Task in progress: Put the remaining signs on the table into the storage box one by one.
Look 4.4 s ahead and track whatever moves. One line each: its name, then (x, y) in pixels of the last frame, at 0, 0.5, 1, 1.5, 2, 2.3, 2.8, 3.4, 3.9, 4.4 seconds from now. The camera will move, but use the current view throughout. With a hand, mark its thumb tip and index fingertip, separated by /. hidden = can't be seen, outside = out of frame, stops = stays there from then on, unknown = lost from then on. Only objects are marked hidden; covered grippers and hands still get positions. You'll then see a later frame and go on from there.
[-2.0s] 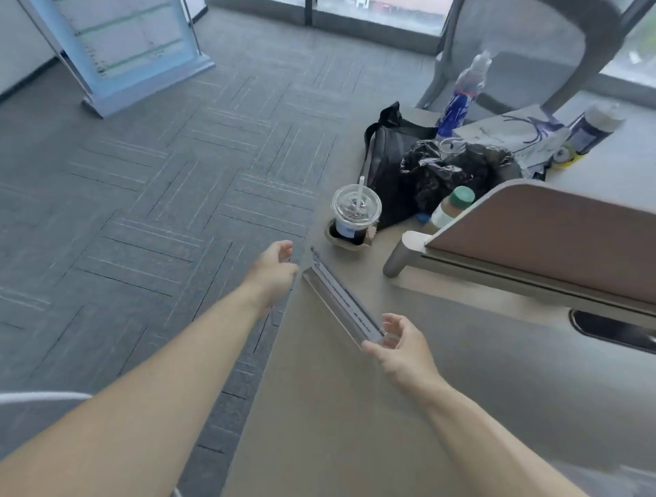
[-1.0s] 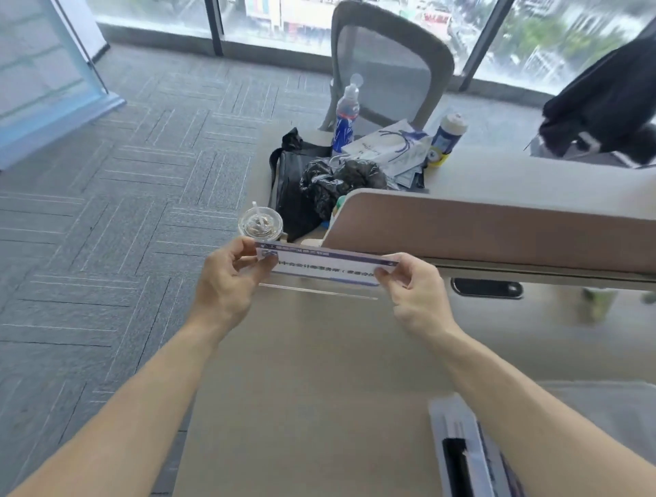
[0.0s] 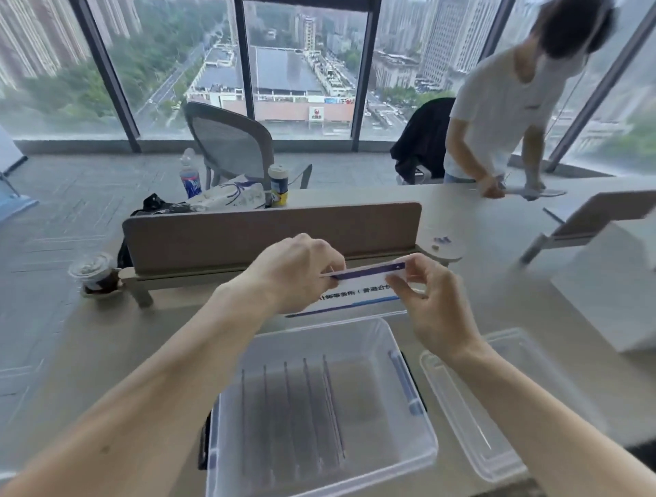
acrylic name sign with purple and white card: (348, 290) (377, 292) (380, 344) (370, 373) (367, 386) (366, 392) (362, 397) (354, 400) stops
left hand: (336, 277)/(342, 278) (365, 284)/(370, 282) (367, 321)/(368, 324) (356, 354)/(362, 356) (357, 367)/(362, 371) (357, 379)/(359, 383) (359, 385)/(361, 395) (355, 384)/(346, 380) stops
right hand: (386, 275)/(393, 277) (392, 291)/(386, 284) (389, 333)/(381, 328) (382, 361)/(373, 357) (370, 383)/(370, 381) (369, 392)/(374, 374) (358, 395)/(366, 383) (353, 399)/(355, 389) stops

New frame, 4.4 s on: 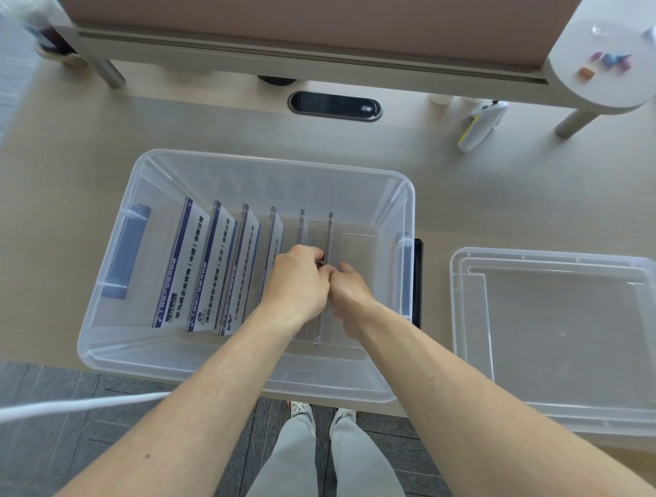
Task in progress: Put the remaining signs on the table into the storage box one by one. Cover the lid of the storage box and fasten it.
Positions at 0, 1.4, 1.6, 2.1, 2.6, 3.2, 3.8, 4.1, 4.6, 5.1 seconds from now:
clear plastic storage box lid: (562, 336) (562, 336) (562, 336) (562, 336) (562, 336) (562, 336) (558, 339) (530, 332) (634, 251) outside
left hand: (326, 261)/(323, 256) (300, 246)/(291, 242) (281, 226)/(271, 220) (316, 13)/(332, 54) outside/(604, 129) outside (507, 306)/(468, 302) (482, 297)/(451, 299) (582, 217)/(561, 192) unknown
right hand: (325, 271)/(341, 261) (340, 266)/(354, 258) (348, 255)/(361, 250) (470, 123)/(461, 129) outside outside outside outside outside unknown

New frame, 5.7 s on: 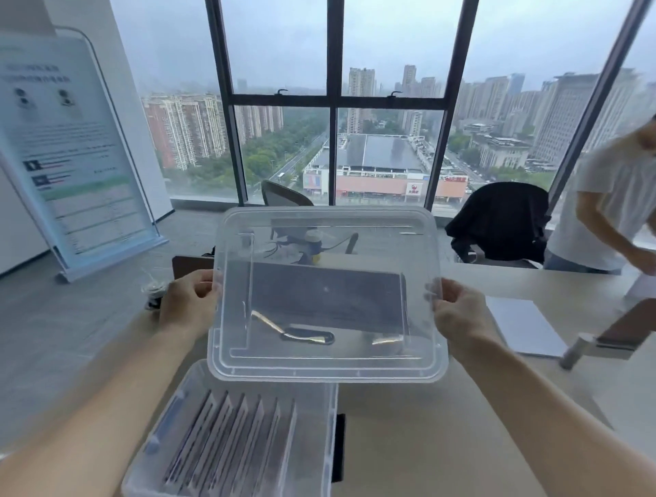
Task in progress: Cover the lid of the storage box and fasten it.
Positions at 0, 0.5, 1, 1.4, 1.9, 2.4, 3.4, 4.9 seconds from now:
clear plastic storage box lid: (328, 293) (250, 280) (209, 310) (215, 336) (228, 376) (236, 416) (238, 427) (237, 426)
left hand: (218, 279)/(218, 275) (139, 275)/(141, 271) (110, 307)/(122, 301) (129, 311)/(128, 292) (149, 351)/(148, 340) (165, 395)/(165, 384) (168, 405)/(167, 404) (150, 393)/(164, 403)
right hand: (430, 284)/(426, 281) (353, 273)/(348, 294) (319, 330)/(306, 310) (313, 329)/(335, 315) (320, 368)/(327, 361) (319, 409)/(323, 401) (320, 428)/(320, 420) (335, 432)/(329, 446)

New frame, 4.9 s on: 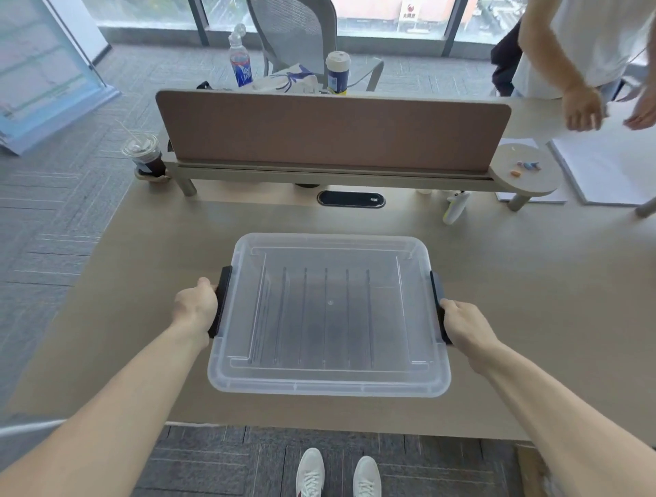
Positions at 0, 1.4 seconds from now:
left hand: (204, 282)/(223, 291) (324, 305)/(322, 259)
right hand: (445, 306)/(442, 321) (335, 305)/(340, 257)

